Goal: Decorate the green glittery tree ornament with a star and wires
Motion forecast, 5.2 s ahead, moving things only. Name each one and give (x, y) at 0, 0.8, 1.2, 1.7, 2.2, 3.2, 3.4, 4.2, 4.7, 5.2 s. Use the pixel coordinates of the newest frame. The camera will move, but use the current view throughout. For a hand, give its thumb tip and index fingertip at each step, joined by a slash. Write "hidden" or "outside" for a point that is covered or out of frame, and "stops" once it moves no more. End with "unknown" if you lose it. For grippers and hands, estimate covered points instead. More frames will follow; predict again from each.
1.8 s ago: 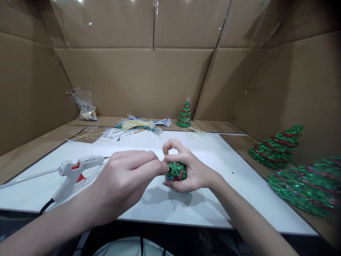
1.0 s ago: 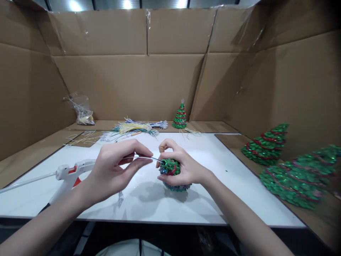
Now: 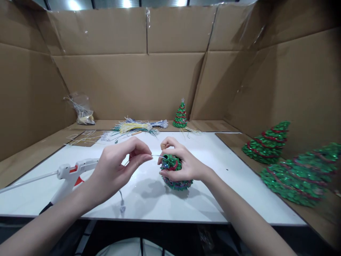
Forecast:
green glittery tree with ornaments: (176, 173) (177, 172) (177, 172) (176, 172) (176, 172) (176, 172) (176, 171) (172, 183) (166, 186) (151, 181)
clear star topper with wire: (123, 208) (130, 191) (133, 184) hidden hidden (141, 148) (140, 147) (173, 137) (165, 138) (151, 137)
left hand: (148, 155)/(148, 158) (151, 154)/(154, 159) (152, 156)/(155, 155) (157, 153)/(163, 158) (157, 152)/(161, 160) (154, 156)/(155, 141) (145, 153)/(148, 139) (178, 132)/(182, 134) (172, 138)/(176, 142) (152, 130)/(159, 134)
right hand: (160, 175)/(162, 167) (161, 173)/(163, 167) (160, 172)/(163, 165) (160, 172)/(163, 165) (160, 173)/(164, 166) (160, 170)/(162, 165) (160, 170)/(162, 164) (161, 163)/(159, 164) (155, 167)/(154, 168) (147, 162)/(145, 164)

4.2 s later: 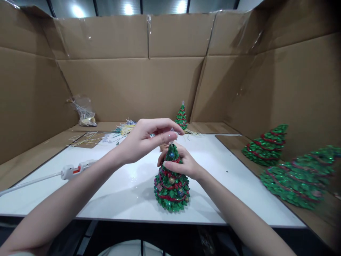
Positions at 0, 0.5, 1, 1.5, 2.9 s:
green glittery tree with ornaments: (172, 183) (166, 186) (152, 181) (142, 178) (142, 178)
clear star topper with wire: (173, 139) (166, 140) (152, 139) (148, 140) (147, 138)
left hand: (178, 135)/(182, 136) (172, 140)/(176, 143) (153, 132)/(160, 136) (153, 134)/(156, 142) (66, 198)/(57, 203)
right hand: (162, 164)/(160, 165) (156, 168)/(155, 169) (148, 163)/(146, 165) (138, 160)/(140, 161) (147, 135)/(144, 142)

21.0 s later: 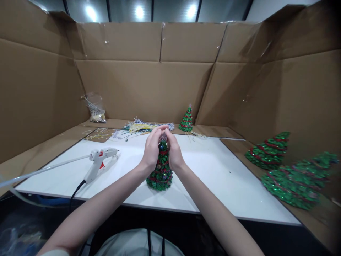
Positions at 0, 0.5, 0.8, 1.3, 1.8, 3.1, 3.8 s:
right hand: (166, 130)/(157, 132) (167, 130)/(158, 132) (167, 129)/(159, 133) (167, 132)/(163, 138) (167, 130)/(160, 134) (167, 131)/(161, 137) (167, 131)/(159, 134)

